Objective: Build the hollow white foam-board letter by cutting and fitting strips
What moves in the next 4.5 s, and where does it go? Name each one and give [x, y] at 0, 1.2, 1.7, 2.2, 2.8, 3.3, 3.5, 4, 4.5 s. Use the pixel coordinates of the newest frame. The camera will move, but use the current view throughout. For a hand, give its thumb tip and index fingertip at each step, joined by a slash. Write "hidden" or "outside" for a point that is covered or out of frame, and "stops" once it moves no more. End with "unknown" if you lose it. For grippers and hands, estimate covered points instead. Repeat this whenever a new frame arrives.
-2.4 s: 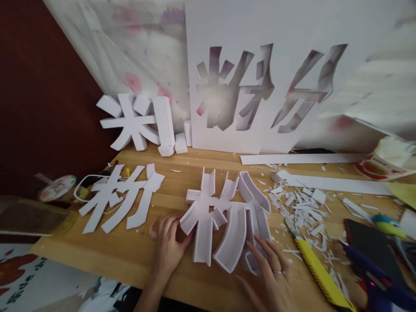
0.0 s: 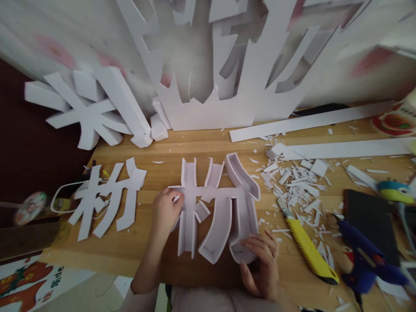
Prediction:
hollow white foam-board letter: [214, 208] [219, 217] [214, 214] [207, 218] [197, 224] [198, 231] [197, 234] [187, 245] [155, 248]
left hand: [181, 195]/[182, 197] [204, 214]/[205, 199] [197, 214]/[201, 200] unknown

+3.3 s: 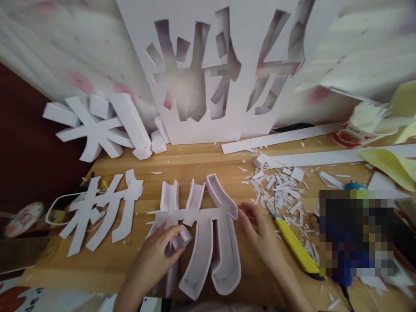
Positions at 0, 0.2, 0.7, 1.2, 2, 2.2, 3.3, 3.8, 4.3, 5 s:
hollow white foam-board letter: [195, 232] [194, 231] [186, 240] [157, 241] [200, 221] [208, 219] [204, 217] stops
left hand: [177, 246]/[183, 231] [186, 229]/[187, 217] [186, 202]/[175, 188] [157, 214]/[135, 195] [204, 187]/[200, 177] [208, 179]/[203, 171] unknown
right hand: [239, 213]/[237, 208] [232, 206]/[230, 209] [238, 203]/[229, 205] [210, 185]/[211, 170] [251, 197]/[244, 208] [261, 220]/[264, 242] [249, 236]/[251, 245] [235, 236]/[245, 243] [233, 249]/[247, 255] [243, 227]/[238, 229]

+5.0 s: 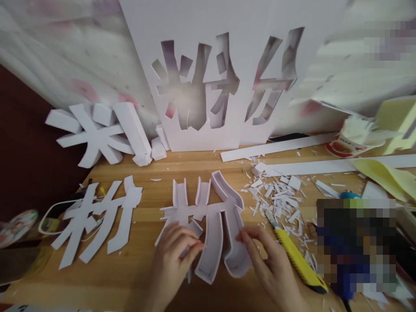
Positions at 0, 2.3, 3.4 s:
left hand: [200, 240]/[198, 250] [169, 247]/[161, 232] [168, 242]/[168, 228]

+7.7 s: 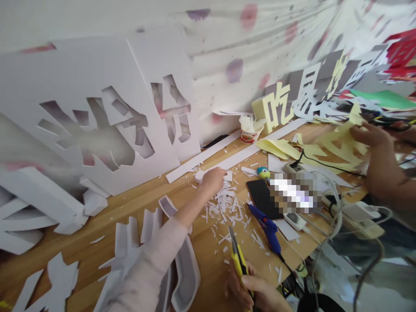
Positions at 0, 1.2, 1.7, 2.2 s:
yellow utility knife: [240, 263] [224, 251] [205, 241] [208, 241]
small white foam-board piece: [228, 176] [125, 243] [127, 258] [133, 258]
left hand: [229, 179]/[227, 176] [107, 255]/[118, 253] [122, 262]/[131, 257] [127, 268]/[139, 258]
right hand: [245, 281]/[238, 288] [217, 268]/[216, 264] [191, 265]/[200, 251] [191, 260]/[201, 248]

